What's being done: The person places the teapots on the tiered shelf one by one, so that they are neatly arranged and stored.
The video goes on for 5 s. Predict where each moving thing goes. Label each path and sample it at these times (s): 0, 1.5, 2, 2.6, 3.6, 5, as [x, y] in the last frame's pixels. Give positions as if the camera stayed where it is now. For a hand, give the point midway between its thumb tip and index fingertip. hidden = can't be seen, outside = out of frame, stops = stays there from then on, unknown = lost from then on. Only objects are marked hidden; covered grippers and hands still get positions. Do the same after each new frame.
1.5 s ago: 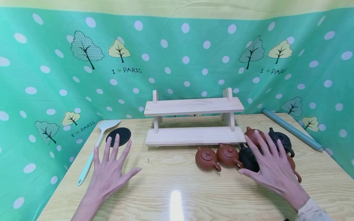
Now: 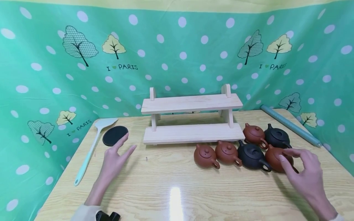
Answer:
reddish-brown clay teapot: [276, 158] [276, 158] [278, 158] [280, 157] [279, 148] [250, 134]
left hand: [128, 140] [139, 139] [141, 139] stops
right hand: [284, 155] [294, 172] [294, 171] [298, 171] [297, 162] [268, 146]

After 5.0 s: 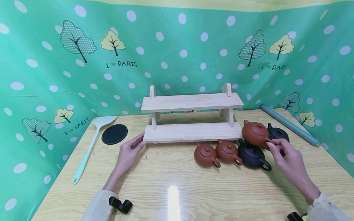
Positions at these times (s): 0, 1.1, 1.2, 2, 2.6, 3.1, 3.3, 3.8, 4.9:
reddish-brown clay teapot: [255, 133] [238, 126] [237, 126] [225, 122] [217, 118] [210, 113] [208, 112] [201, 109] [188, 104]
right hand: [269, 146] [252, 137] [250, 137] [238, 132] [229, 128] [221, 123] [219, 122] [212, 117] [199, 110]

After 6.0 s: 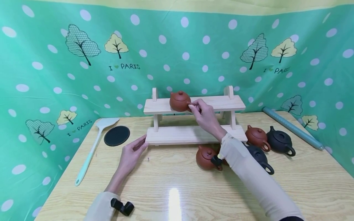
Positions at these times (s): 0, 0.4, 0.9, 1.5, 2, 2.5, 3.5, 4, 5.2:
right hand: [188, 107] [184, 105] [185, 105] [198, 111] [215, 118] [236, 125] [262, 144] [269, 152] [267, 167]

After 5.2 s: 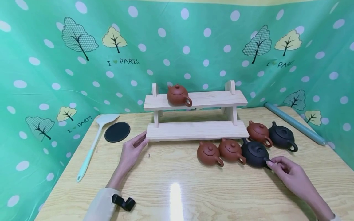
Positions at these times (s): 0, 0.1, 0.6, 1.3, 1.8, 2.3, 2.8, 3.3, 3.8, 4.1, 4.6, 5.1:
black clay teapot: [255, 153] [255, 153] [255, 153] [256, 153] [257, 154] [258, 151] [256, 146] [254, 142] [247, 136] [243, 135] [238, 129] [233, 123]
right hand: [269, 164] [268, 165] [268, 166] [271, 166] [274, 166] [276, 162] [274, 159] [271, 154] [264, 148] [259, 145] [255, 138] [249, 131]

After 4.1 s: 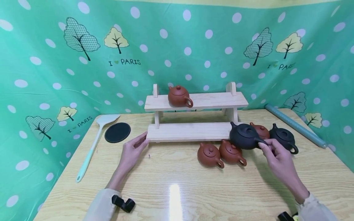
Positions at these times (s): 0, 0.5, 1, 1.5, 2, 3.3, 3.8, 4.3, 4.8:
black clay teapot: [244, 136] [240, 130] [235, 124] [231, 119] [226, 114] [213, 102] [209, 99] [206, 98] [204, 97]
right hand: [260, 147] [256, 140] [250, 133] [246, 128] [242, 122] [226, 107] [221, 105] [218, 103] [214, 102]

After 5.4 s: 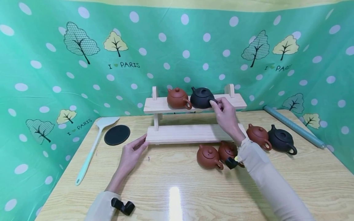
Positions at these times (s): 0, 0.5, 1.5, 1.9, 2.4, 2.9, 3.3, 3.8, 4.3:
right hand: [211, 102] [218, 105] [234, 127] [240, 135] [244, 143] [246, 149] [245, 155] [242, 161] [241, 163]

